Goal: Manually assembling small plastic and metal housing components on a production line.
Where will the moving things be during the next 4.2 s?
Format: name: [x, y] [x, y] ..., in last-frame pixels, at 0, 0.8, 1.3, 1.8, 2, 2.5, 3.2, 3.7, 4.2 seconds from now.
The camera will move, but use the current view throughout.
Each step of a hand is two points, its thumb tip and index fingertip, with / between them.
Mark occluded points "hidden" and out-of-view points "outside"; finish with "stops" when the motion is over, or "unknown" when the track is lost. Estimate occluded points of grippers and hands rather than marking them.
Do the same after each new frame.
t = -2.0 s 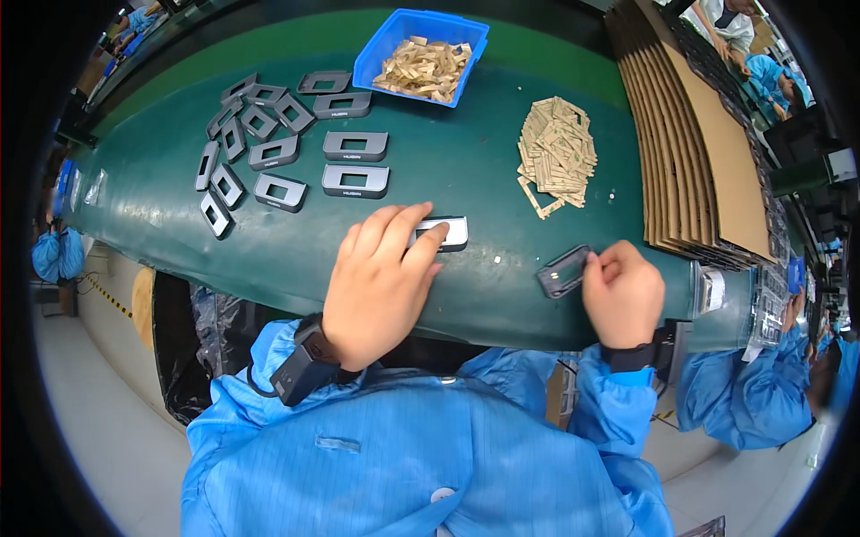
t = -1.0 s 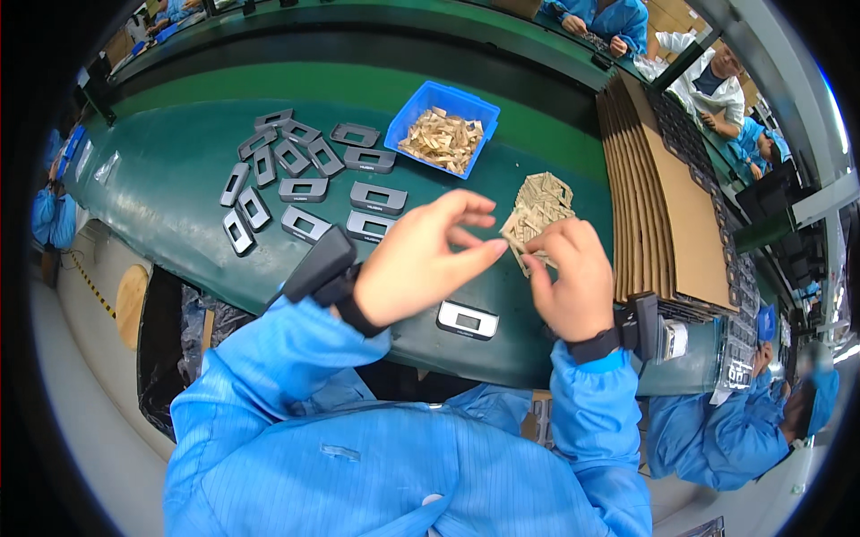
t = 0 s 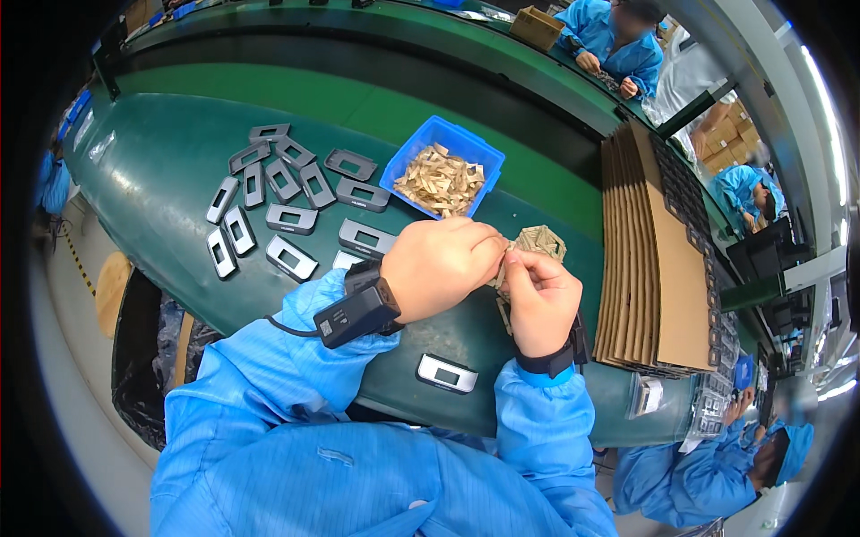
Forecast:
silver-gray housing with window: [446, 375] [446, 375] [446, 375] [446, 375] [446, 375] [446, 375] [446, 375] [446, 375] [466, 375]
U-shaped adhesive frame with tan backing: [505, 262] [495, 249] [515, 237] [496, 250] [492, 264] [488, 259] [494, 256] [483, 345] [530, 360]
left hand: [491, 264]/[500, 246] [447, 193]/[446, 182] [474, 257]/[489, 245] [482, 264]/[478, 256] [481, 266]/[482, 265] [478, 263]/[476, 262] [451, 203]/[448, 186] [468, 346]/[480, 339] [447, 389]/[485, 373]
right hand: [505, 259]/[501, 254] [510, 251]/[505, 247] [506, 252]/[509, 247] [494, 264]/[498, 248] [493, 270]/[492, 249] [490, 266]/[481, 252] [509, 253]/[507, 247] [521, 363]/[494, 342] [534, 383]/[544, 364]

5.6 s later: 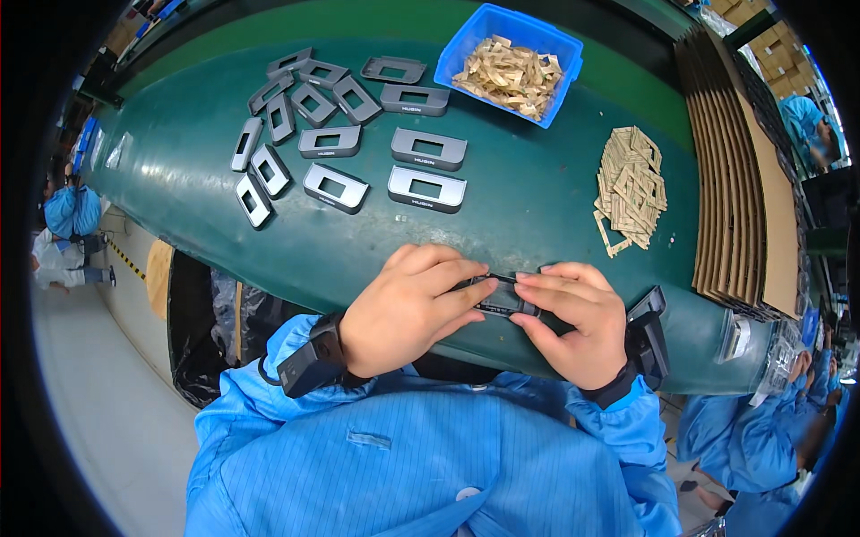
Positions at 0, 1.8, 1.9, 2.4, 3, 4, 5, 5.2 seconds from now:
silver-gray housing with window: [500, 295] [521, 324] [525, 328] [666, 261] hidden hidden hidden hidden
silver-gray housing with window: [426, 189] [426, 189] [426, 189] [435, 190] [523, 253] [534, 261] stops
U-shaped adhesive frame with tan backing: hidden hidden hidden hidden hidden [608, 165] [605, 146] [611, 143]
left hand: [472, 323]/[495, 286] [509, 286]/[508, 276] [513, 291]/[512, 280] [420, 211]/[429, 188] [515, 321]/[529, 301] [585, 168]/[602, 150] [551, 123]/[563, 105] [574, 174]/[588, 157]
right hand: [521, 321]/[522, 289] [533, 300]/[545, 299] [540, 301]/[551, 300] [677, 248]/[688, 254] [636, 215]/[639, 213] [608, 170]/[591, 159] [607, 163]/[602, 154] [607, 163]/[606, 154]

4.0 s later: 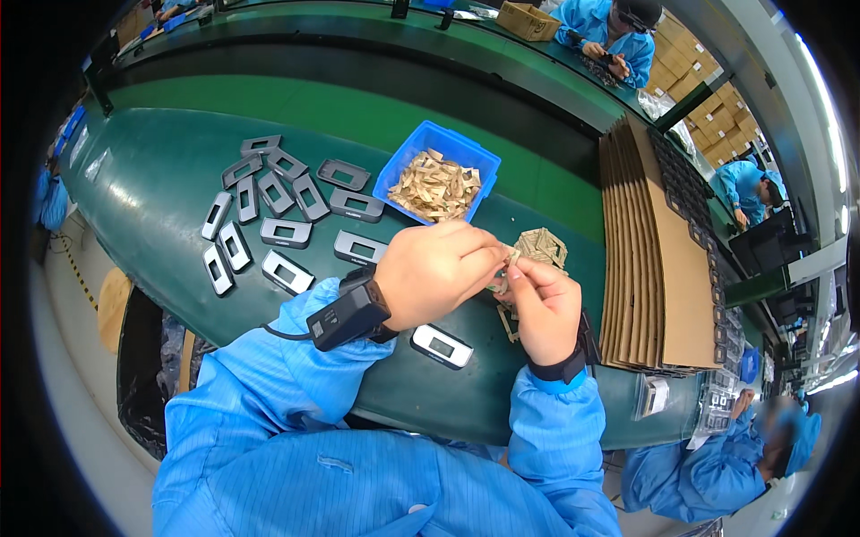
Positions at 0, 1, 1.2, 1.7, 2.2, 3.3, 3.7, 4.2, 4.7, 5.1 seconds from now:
silver-gray housing with window: [441, 346] [441, 346] [441, 346] [441, 346] [441, 346] [441, 346] [428, 395] [412, 381] [418, 377] [418, 375]
U-shaped adhesive frame with tan backing: [508, 266] [510, 247] [514, 246] [496, 255] [501, 257] [524, 246] [535, 231] [447, 376] [427, 376] [424, 374]
left hand: [487, 270]/[500, 255] [462, 232]/[473, 218] [480, 274]/[491, 260] [483, 269]/[485, 258] [470, 246]/[469, 239] [465, 296]/[491, 255] [408, 407]/[439, 398] [387, 392]/[397, 362] [396, 398]/[408, 351] [398, 403]/[412, 369]
right hand: [509, 268]/[496, 260] [512, 262]/[508, 254] [512, 262]/[512, 254] [495, 274]/[500, 251] [504, 270]/[501, 261] [538, 256]/[530, 236] [533, 256]/[552, 222] [454, 394]/[458, 365] [439, 397]/[440, 371] [436, 391]/[434, 364]

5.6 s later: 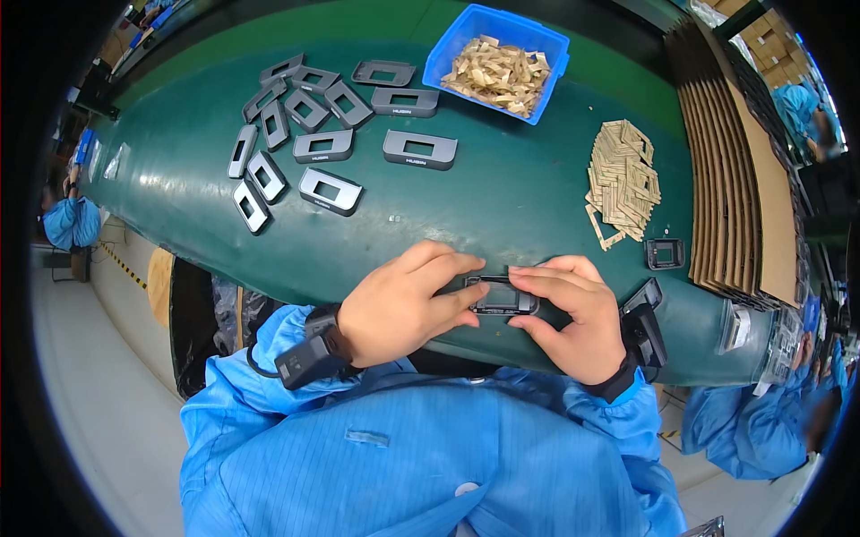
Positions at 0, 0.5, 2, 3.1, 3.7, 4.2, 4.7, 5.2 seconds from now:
silver-gray housing with window: [501, 295] [511, 287] [533, 176] hidden hidden hidden hidden [517, 173]
U-shaped adhesive frame with tan backing: hidden hidden hidden [599, 165] [592, 160] [600, 157] [595, 155] [614, 144]
left hand: [469, 321]/[487, 287] [485, 326]/[497, 310] [521, 214]/[532, 170] [590, 159]/[599, 140] [575, 149]/[574, 133] [592, 161]/[599, 138] [578, 141]/[577, 131] [516, 77]/[521, 59]
right hand: [519, 322]/[516, 278] [525, 309]/[527, 268] [635, 192]/[637, 188] [599, 163]/[589, 153] [592, 163]/[585, 143] [598, 165]/[595, 145] [600, 158]/[591, 144] [602, 155]/[598, 143]

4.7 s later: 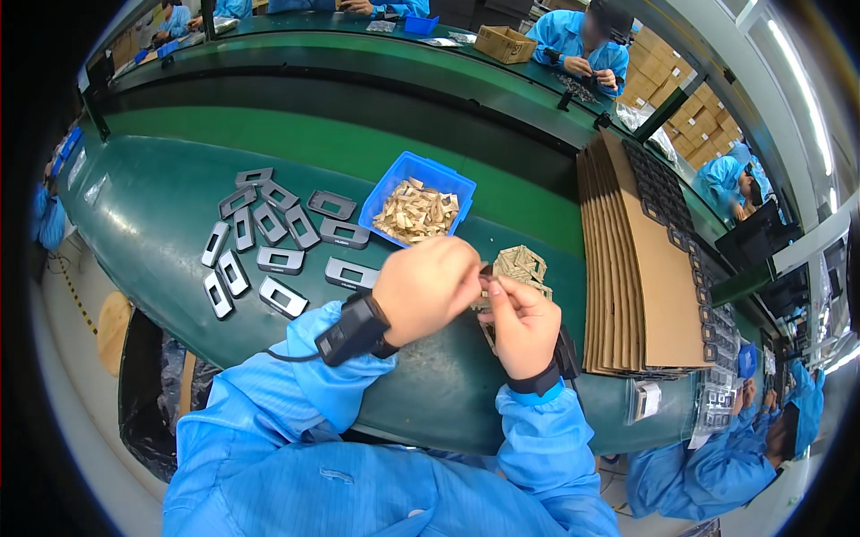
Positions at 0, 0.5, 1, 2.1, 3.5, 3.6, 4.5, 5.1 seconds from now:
silver-gray housing with window: [351, 274] [351, 274] [351, 274] hidden [386, 367] [397, 382] stops
U-shaped adhesive frame with tan backing: [486, 282] [509, 269] [489, 273] [480, 281] [454, 343] [431, 378] [402, 386] [402, 386]
left hand: [472, 272]/[470, 265] [430, 220]/[436, 204] [467, 288]/[473, 277] [453, 242]/[460, 222] [381, 381]/[377, 354] [379, 399]/[378, 372] [379, 411]/[392, 380] [378, 409]/[387, 378]
right hand: [491, 284]/[486, 272] [497, 279]/[495, 269] [479, 288]/[484, 269] [496, 281]/[493, 273] [475, 361]/[478, 337] [451, 396]/[451, 374] [418, 401]/[412, 377] [416, 404]/[411, 375]

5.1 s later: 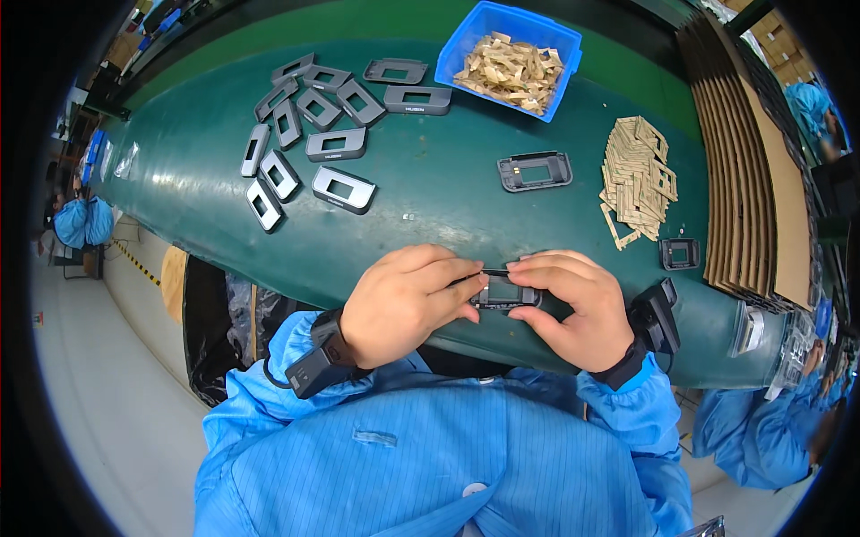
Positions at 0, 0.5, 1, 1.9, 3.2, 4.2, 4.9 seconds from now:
silver-gray housing with window: [504, 289] [505, 291] [507, 289] [505, 287] [514, 310] [543, 265] [543, 265]
left hand: [471, 320]/[483, 280] [470, 320]/[483, 282] [467, 316]/[483, 280] [460, 311]/[485, 291] [504, 281]/[501, 267] [594, 184]/[586, 152] [582, 154]/[594, 136]
right hand: [519, 312]/[515, 275] [517, 314]/[514, 275] [516, 311]/[515, 272] [515, 310]/[514, 271] [534, 281]/[548, 282] [671, 197]/[674, 191] [604, 161]/[592, 145]

